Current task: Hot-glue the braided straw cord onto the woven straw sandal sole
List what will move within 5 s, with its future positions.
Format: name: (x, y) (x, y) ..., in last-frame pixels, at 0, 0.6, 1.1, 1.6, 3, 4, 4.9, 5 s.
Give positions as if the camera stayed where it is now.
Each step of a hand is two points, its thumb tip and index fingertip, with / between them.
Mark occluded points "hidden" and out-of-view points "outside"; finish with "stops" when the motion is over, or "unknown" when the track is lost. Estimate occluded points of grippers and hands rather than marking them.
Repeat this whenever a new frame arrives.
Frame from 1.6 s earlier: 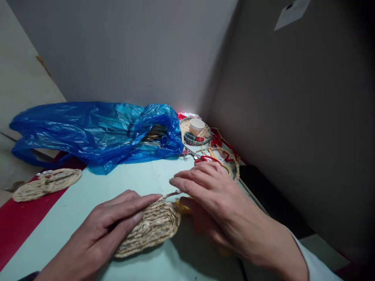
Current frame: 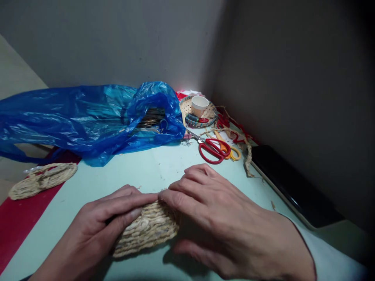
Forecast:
woven straw sandal sole with braided cord end: (146, 227) (150, 230) (161, 230) (155, 231) (153, 223) (166, 233) (154, 242) (154, 240)
left hand: (148, 210)/(157, 201) (150, 209)/(162, 203) (165, 203)/(171, 206) (159, 204)/(158, 209) (151, 191)/(150, 178) (159, 201)/(167, 176) unknown
right hand: (177, 246)/(168, 212) (178, 241)/(170, 212) (184, 237)/(176, 210) (182, 223)/(175, 214) (174, 219)/(162, 198) (179, 209)/(163, 176) (188, 205)/(166, 193) (191, 204)/(171, 196)

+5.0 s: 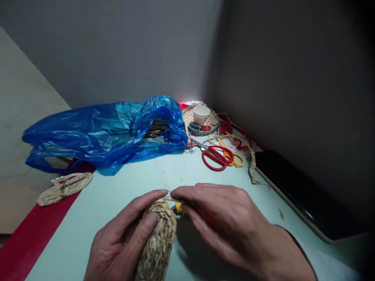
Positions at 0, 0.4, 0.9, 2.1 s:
woven straw sandal sole with braided cord end: (157, 242) (155, 243) (153, 247) (158, 254)
left hand: (155, 208)/(156, 194) (156, 204)/(157, 196) (160, 202)/(161, 195) (165, 205)/(162, 186)
right hand: (189, 209)/(171, 201) (190, 208)/(172, 214) (188, 214)/(170, 214) (185, 182)/(189, 172)

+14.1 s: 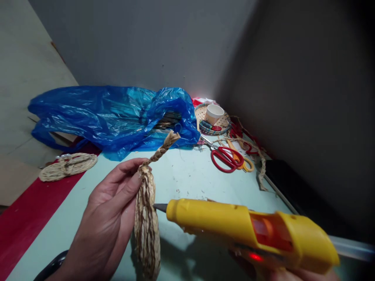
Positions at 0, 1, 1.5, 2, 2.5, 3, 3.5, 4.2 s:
woven straw sandal sole with braided cord end: (147, 222) (147, 220) (146, 226) (143, 226) (148, 254) (158, 259) (157, 255) (158, 252)
yellow hot glue gun: hidden hidden hidden (250, 199) (240, 182) (246, 193) stops
left hand: (148, 170)/(142, 160) (147, 167)/(144, 157) (149, 173)/(146, 162) (147, 174)/(140, 163) (164, 197)/(158, 183) (172, 205)/(169, 191) (170, 199)/(165, 188) (173, 201)/(163, 187)

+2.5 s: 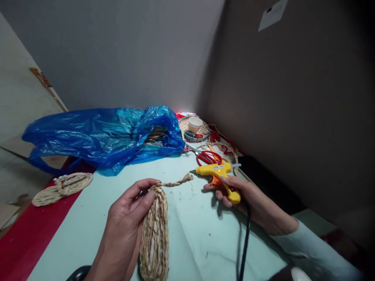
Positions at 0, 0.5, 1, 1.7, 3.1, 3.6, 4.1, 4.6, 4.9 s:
woven straw sandal sole with braided cord end: (155, 234) (162, 239) (162, 229) (161, 232) (168, 235) (180, 234) (182, 228) (182, 228) (180, 225)
yellow hot glue gun: (220, 175) (226, 183) stops
left hand: (162, 190)/(156, 183) (169, 196)/(165, 189) (167, 193)/(161, 188) (169, 194)/(160, 187) (166, 193)/(157, 188) (177, 197)/(170, 190) (178, 199)/(169, 193) (173, 200)/(163, 194) (170, 198)/(162, 193)
right hand: (219, 175)/(208, 190) (214, 210)/(210, 193) (200, 218)/(181, 209) (187, 225)/(173, 214) (180, 221)/(167, 214) (187, 215)/(181, 208) (190, 212)/(184, 208) (185, 216)/(191, 207) (187, 211)/(185, 209)

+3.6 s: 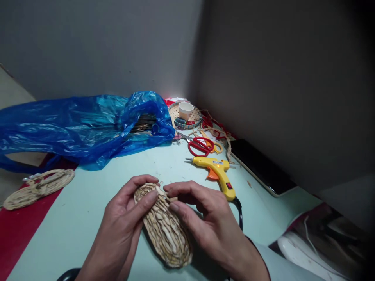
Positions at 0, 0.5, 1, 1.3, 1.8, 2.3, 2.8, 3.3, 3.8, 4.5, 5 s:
woven straw sandal sole with braided cord end: (164, 226) (167, 219) (168, 218) (166, 215) (168, 217) (161, 218) (159, 212) (168, 224) (164, 229) (168, 210) (170, 212)
left hand: (161, 187)/(156, 180) (163, 188)/(154, 184) (159, 190)/(149, 185) (155, 188)/(147, 184) (164, 195)/(151, 186) (157, 191)/(145, 185) (140, 172)/(145, 168) (126, 169)/(129, 174) (162, 206)/(168, 198) (172, 207)/(173, 216) (165, 214)/(176, 215)
right hand: (173, 205)/(165, 198) (177, 201)/(168, 198) (170, 206)/(177, 196) (173, 200)/(171, 198) (177, 208)/(175, 204) (173, 202)/(164, 204) (175, 210)/(169, 201) (178, 211)/(173, 206) (175, 217)/(163, 211) (184, 212)/(182, 219) (179, 210)/(182, 205)

